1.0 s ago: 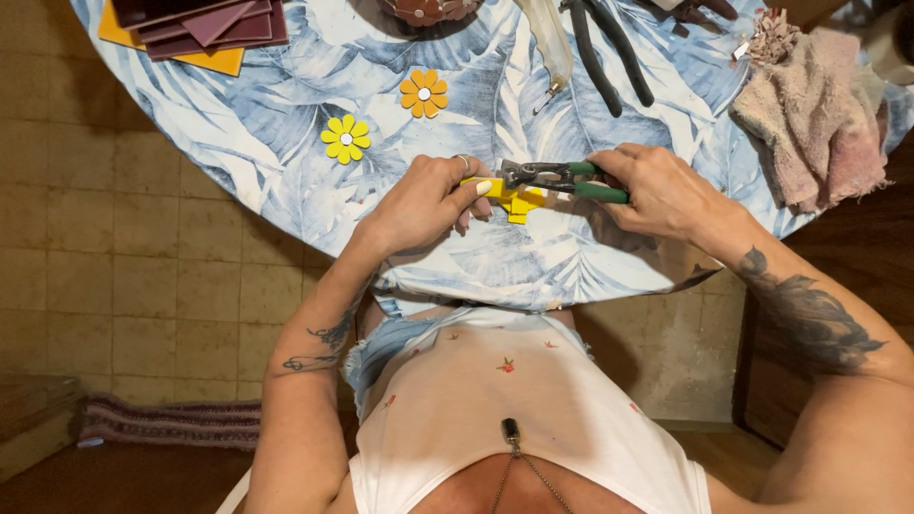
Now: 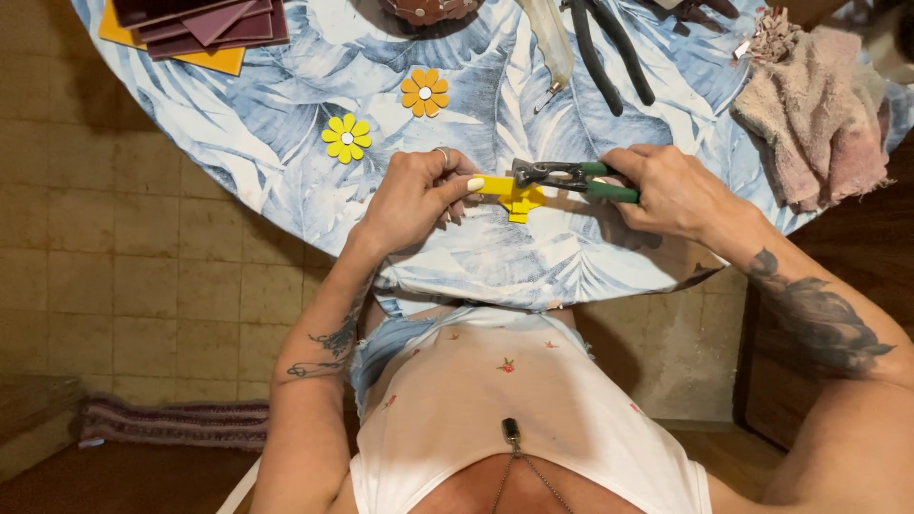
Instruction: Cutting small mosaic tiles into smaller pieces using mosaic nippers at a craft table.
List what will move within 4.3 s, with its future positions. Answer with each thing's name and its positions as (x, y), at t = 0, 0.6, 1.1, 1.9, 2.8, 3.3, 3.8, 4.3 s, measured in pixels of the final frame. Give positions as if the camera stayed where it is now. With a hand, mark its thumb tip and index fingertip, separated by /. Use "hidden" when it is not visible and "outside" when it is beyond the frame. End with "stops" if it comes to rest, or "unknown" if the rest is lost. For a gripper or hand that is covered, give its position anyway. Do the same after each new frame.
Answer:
green-handled mosaic nippers: (568, 177) (561, 173) (557, 176) (590, 157) (727, 179) (688, 176) (709, 174) (721, 171)
yellow mosaic tile piece: (490, 186) (492, 186) (491, 187) (493, 182) (483, 206) (483, 206) (483, 206) (477, 216)
left hand: (476, 182)/(480, 185) (483, 184)/(487, 187) (481, 186)/(489, 184) (477, 170)/(509, 152) (501, 317)/(493, 248) (501, 289)/(494, 240) (464, 198)/(475, 174) (481, 220)/(475, 211)
right hand: (607, 187)/(608, 176) (595, 195)/(596, 166) (592, 192)/(592, 173) (613, 180)/(619, 163) (678, 185)/(663, 164) (660, 172)/(666, 150) (677, 176)/(669, 152) (677, 173)/(669, 149)

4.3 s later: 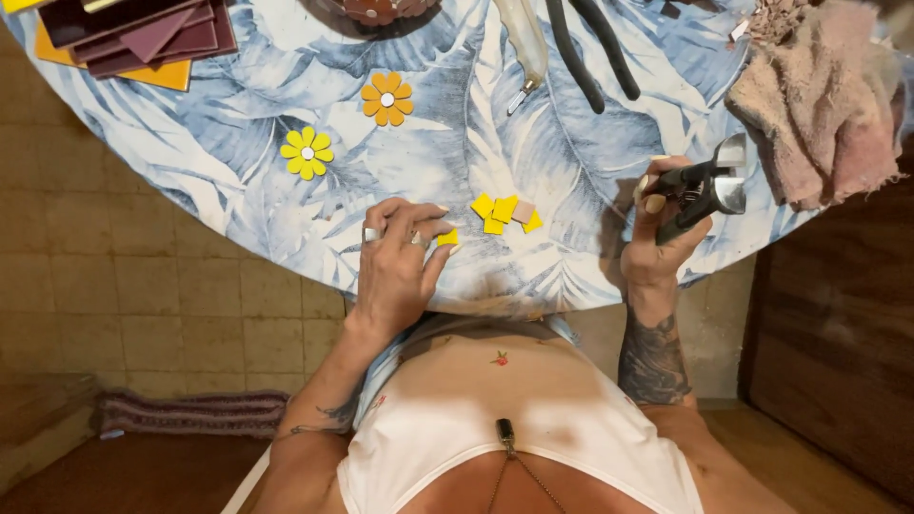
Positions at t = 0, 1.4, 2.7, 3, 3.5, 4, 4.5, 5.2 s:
green-handled mosaic nippers: (706, 190) (689, 180) (671, 183) (675, 180) (595, 80) (571, 115) (572, 119) (571, 126)
yellow mosaic tile piece: (447, 237) (446, 238) (446, 237) (473, 228) (494, 73) (493, 97) (501, 109) (500, 126)
glass cutter with translucent handle: (526, 40) (612, 21) outside stops
left hand: (451, 242)/(445, 232) outside/(578, 3) (442, 242)/(441, 233) (464, 233)/(477, 213) (490, 81)/(502, 46) (491, 95)/(493, 75) (499, 107)/(499, 86) (497, 123)/(501, 103)
right hand: (656, 193)/(650, 161) (652, 199)/(652, 166) (629, 197)/(628, 164) (639, 197)/(627, 166) (638, 107)/(618, 85) (590, 125)/(596, 94) (588, 131)/(597, 99) (590, 136)/(594, 113)

